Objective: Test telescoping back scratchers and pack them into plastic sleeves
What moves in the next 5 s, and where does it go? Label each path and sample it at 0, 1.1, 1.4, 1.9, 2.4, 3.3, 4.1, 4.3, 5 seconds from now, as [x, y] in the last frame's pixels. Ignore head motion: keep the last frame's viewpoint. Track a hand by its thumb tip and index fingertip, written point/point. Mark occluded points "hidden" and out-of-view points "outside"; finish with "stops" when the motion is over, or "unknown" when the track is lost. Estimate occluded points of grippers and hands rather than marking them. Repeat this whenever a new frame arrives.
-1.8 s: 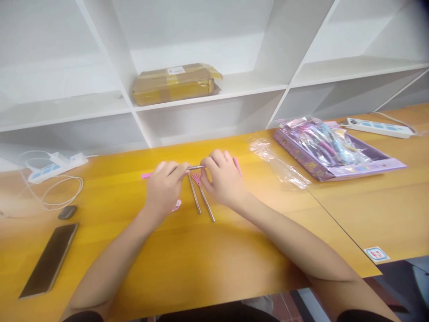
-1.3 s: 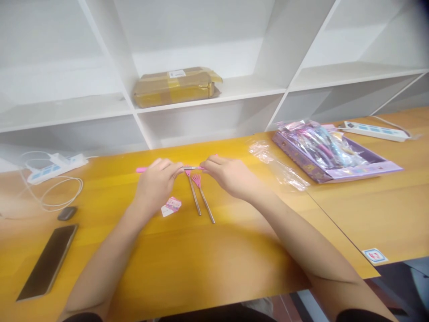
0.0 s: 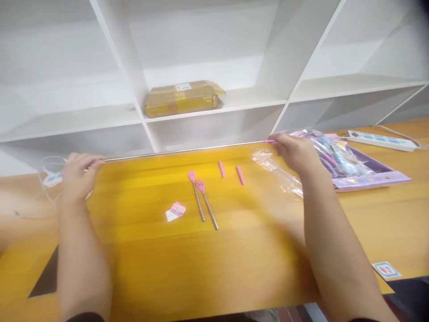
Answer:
pink telescoping back scratcher: [182, 150] [182, 149] [180, 149] [180, 149] [186, 148] [188, 157] [196, 159] [193, 162] [187, 169]
left hand: [105, 157]/[105, 159] [108, 159]/[108, 161] [107, 159]/[103, 162] [111, 162]/[108, 162] [117, 161]/[115, 162] [152, 166]/[157, 162] [159, 169]/[165, 166] [164, 171]/[170, 168] [169, 176]/[174, 172]
right hand: [272, 143]/[266, 143] [286, 144]/[278, 144] [283, 143]/[279, 144] [281, 146]/[281, 145] [290, 141]/[290, 139] [251, 153]/[248, 152] [268, 155]/[255, 152] [257, 159]/[248, 159] [241, 168]/[235, 170]

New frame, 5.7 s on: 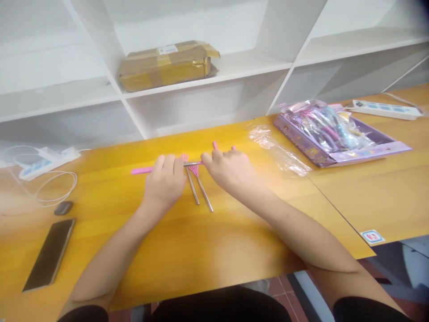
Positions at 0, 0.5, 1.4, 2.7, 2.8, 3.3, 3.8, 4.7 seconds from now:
pink telescoping back scratcher: [182, 165] [182, 166] [199, 178] [192, 191] [193, 190] [194, 196] [193, 195] [230, 186]
clear plastic sleeve: [280, 153] [280, 153] [280, 153] [278, 148] [278, 148] [240, 161] [155, 190] [142, 196]
left hand: [176, 168]/[180, 169] [175, 170]/[179, 172] [197, 187]/[190, 195] [195, 200]/[190, 203] [194, 200]/[189, 203] [197, 207]/[203, 205] [194, 204]/[201, 204] [162, 189]/[169, 181]
right hand: [213, 159]/[213, 165] [216, 163]/[212, 167] [226, 153]/[232, 152] [283, 158]/[289, 155] [286, 157]/[287, 156] [243, 173]/[238, 172] [205, 211]/[194, 207] [232, 184]/[218, 192]

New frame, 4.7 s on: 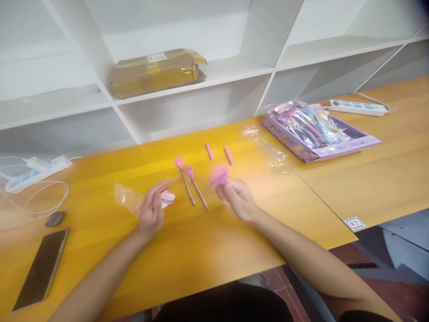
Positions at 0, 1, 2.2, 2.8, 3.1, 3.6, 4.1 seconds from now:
pink telescoping back scratcher: [222, 185] [204, 195] [204, 200] [205, 200] [205, 201] [205, 202] [194, 190]
clear plastic sleeve: [137, 200] [129, 196] [163, 186] [165, 189] [165, 191] [172, 195] [154, 185]
left hand: [158, 192]/[164, 184] [178, 195]/[176, 189] [176, 191]/[177, 193] [182, 195]/[184, 196] [184, 197]/[187, 197] [191, 202]/[193, 201] [168, 185]/[171, 187]
right hand: [224, 183]/[211, 192] [202, 195]/[209, 208] [202, 200]/[209, 210] [202, 201]/[209, 209] [202, 202]/[208, 211] [202, 203]/[196, 183] [205, 190]/[210, 196]

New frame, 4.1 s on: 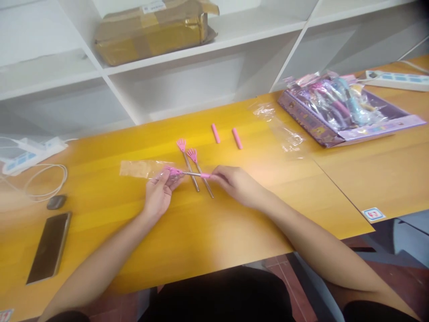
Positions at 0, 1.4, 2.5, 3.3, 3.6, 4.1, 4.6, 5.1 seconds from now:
pink telescoping back scratcher: [198, 175] [175, 178] [181, 184] [182, 182] [183, 181] [184, 178] [182, 175] [179, 174]
clear plastic sleeve: [151, 171] [155, 174] [176, 181] [178, 178] [178, 175] [180, 172] [177, 168] [172, 166]
left hand: [169, 170]/[172, 172] [173, 174]/[179, 176] [197, 195]/[203, 201] [196, 192]/[198, 191] [199, 195]/[200, 196] [200, 198]/[202, 200] [206, 205]/[201, 207] [206, 205]/[202, 204]
right hand: [210, 176]/[215, 182] [210, 191]/[202, 193] [199, 202]/[202, 198] [202, 207]/[200, 208] [199, 201]/[199, 204] [199, 202]/[200, 203] stops

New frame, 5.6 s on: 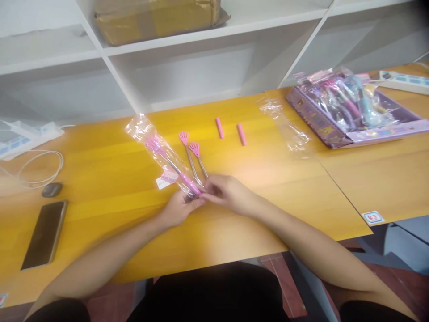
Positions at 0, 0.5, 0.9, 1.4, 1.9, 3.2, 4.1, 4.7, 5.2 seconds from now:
pink telescoping back scratcher: [176, 169] [176, 170] [183, 171] [187, 168] [188, 171] [192, 166] [190, 167] [194, 172] [207, 186]
clear plastic sleeve: [168, 160] [168, 162] [179, 164] [183, 162] [184, 166] [188, 157] [186, 157] [191, 164] [205, 176]
left hand: [207, 198]/[206, 198] [203, 197]/[206, 195] [203, 200]/[204, 199] [201, 198]/[206, 202] [197, 197]/[206, 201] [199, 199]/[201, 201] [194, 200]/[197, 203] [197, 203]/[204, 208] [170, 175]/[172, 165]
right hand: [200, 195]/[209, 194] [200, 194]/[209, 199] [202, 195]/[209, 204] [203, 192]/[205, 204] [205, 187]/[204, 201] [203, 199]/[208, 205] [206, 199]/[208, 204] [208, 188]/[203, 194] [203, 183]/[206, 188]

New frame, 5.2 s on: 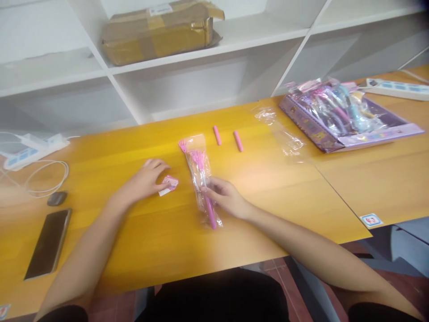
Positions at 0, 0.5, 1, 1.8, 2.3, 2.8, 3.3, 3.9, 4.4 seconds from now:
pink telescoping back scratcher: [206, 191] [205, 193] [203, 195] [198, 223] [191, 226] [193, 236] [195, 238] [194, 244] [191, 254]
clear plastic sleeve: [204, 182] [203, 185] [201, 189] [196, 221] [190, 222] [192, 231] [193, 235] [192, 241] [191, 247]
small pink and white label card: [170, 182] [168, 182] [159, 170] [203, 193] [199, 198] [199, 189] [200, 186] [203, 186] [207, 184]
left hand: [171, 182]/[172, 172] [168, 183]/[164, 178] [159, 167]/[158, 175] [200, 197]/[196, 202] [191, 187]/[192, 180] [199, 199]/[202, 188] [198, 202]/[203, 193] [200, 207]/[205, 193] [195, 192]/[198, 188]
right hand: [202, 189]/[206, 193] [199, 192]/[204, 196] [198, 195]/[204, 201] [200, 195]/[197, 186] [203, 195]/[206, 195] [203, 195]/[203, 196] [206, 189]/[208, 192] [207, 183]/[212, 186] [208, 188]/[211, 190]

